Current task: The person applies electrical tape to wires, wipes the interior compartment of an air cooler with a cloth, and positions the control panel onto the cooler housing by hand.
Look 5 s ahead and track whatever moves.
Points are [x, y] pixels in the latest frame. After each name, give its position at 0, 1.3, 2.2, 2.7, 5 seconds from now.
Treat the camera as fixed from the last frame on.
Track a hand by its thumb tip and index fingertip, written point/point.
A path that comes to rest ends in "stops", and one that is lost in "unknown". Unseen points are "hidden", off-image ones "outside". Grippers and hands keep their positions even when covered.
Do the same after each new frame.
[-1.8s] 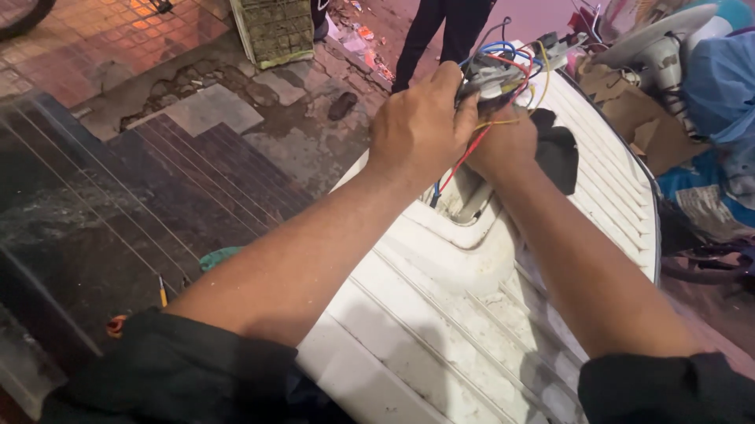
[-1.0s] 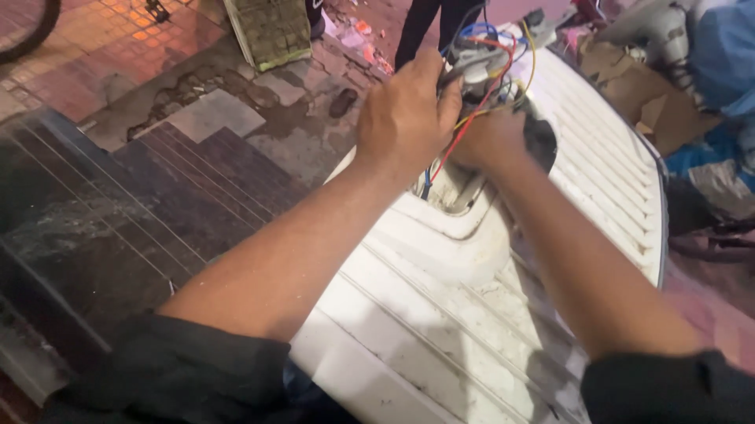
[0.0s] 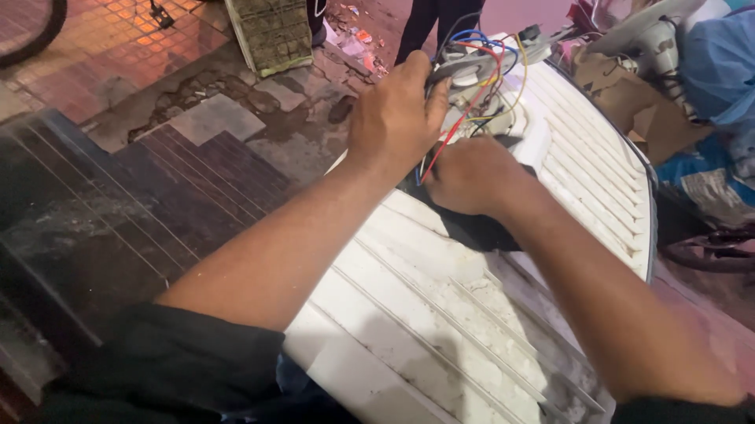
dark cloth: [478, 218] [509, 200] [610, 148] [591, 153] hidden
right hand: [431, 182]/[445, 176] [466, 163]/[470, 130] [510, 175]/[519, 163] [524, 167]/[527, 163] [270, 348]/[256, 353]

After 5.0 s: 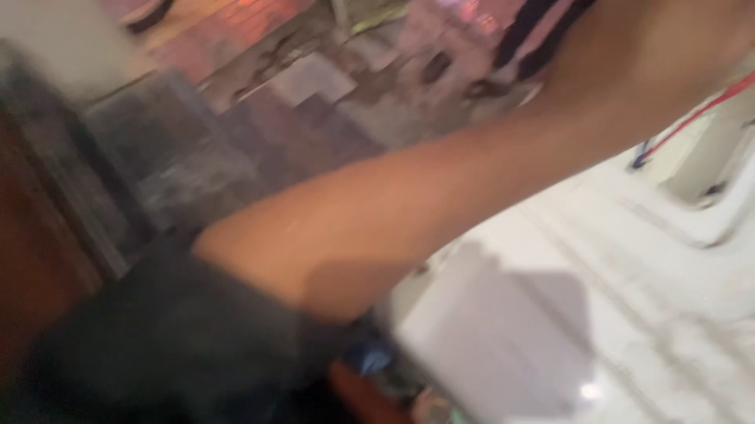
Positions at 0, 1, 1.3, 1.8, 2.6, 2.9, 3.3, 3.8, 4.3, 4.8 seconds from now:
right hand: [377, 303]/[360, 305] outside [734, 115]/outside outside outside outside outside outside [749, 89]/outside outside

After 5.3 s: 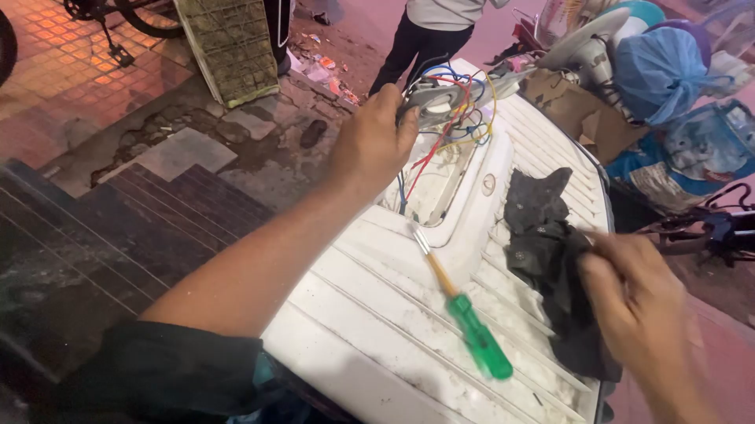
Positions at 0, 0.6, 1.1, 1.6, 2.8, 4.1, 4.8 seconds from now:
grey control panel with knobs and wires: [453, 94] [447, 96] [445, 93] [447, 93] [451, 98] [434, 97] [437, 93]
dark cloth: [554, 261] [499, 165] [505, 151] [507, 144] [464, 174] [574, 218] [579, 225]
left hand: [415, 110]/[397, 109] [415, 112]/[397, 110] [413, 112]/[395, 110] [415, 113]/[395, 115] [413, 114]/[394, 113] [393, 113]/[373, 119] [394, 113]/[375, 120]
right hand: [571, 279]/[572, 243] [418, 185]/[418, 166] [427, 158]/[433, 144] [422, 167]/[424, 147] [422, 228]/[409, 230] [580, 233]/[600, 221] [491, 215]/[489, 179]

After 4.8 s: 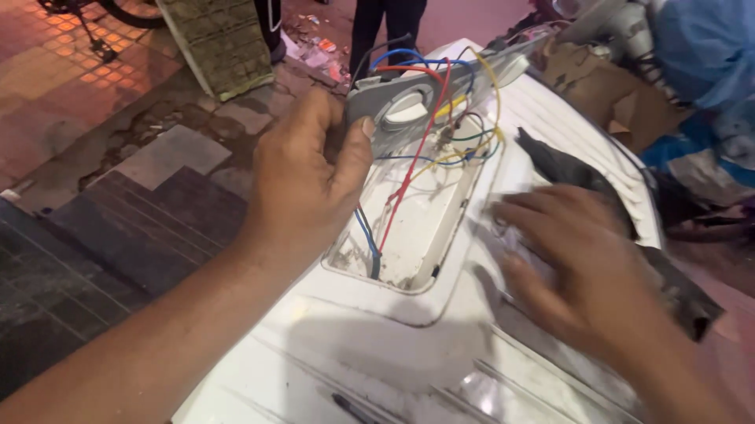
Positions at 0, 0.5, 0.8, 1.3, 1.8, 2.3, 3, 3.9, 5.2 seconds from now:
grey control panel with knobs and wires: [431, 94] [453, 95] [452, 106] [478, 140] [526, 104] outside [537, 148] [515, 147] [454, 161]
left hand: [367, 124]/[341, 135] [394, 122]/[367, 124] [397, 140]/[376, 129] [416, 246]/[431, 236] [453, 123]/[423, 124] [347, 43]/[341, 47] [449, 234]/[496, 151] [410, 241]/[401, 176] [437, 199]/[385, 147]
right hand: [508, 261]/[507, 210] [454, 176]/[458, 163] [528, 194]/[528, 181] [533, 157]/[503, 163] [503, 158]/[501, 141] [478, 172]/[493, 140] [561, 163]/[535, 149] [568, 159]/[548, 142] [524, 181]/[531, 154]

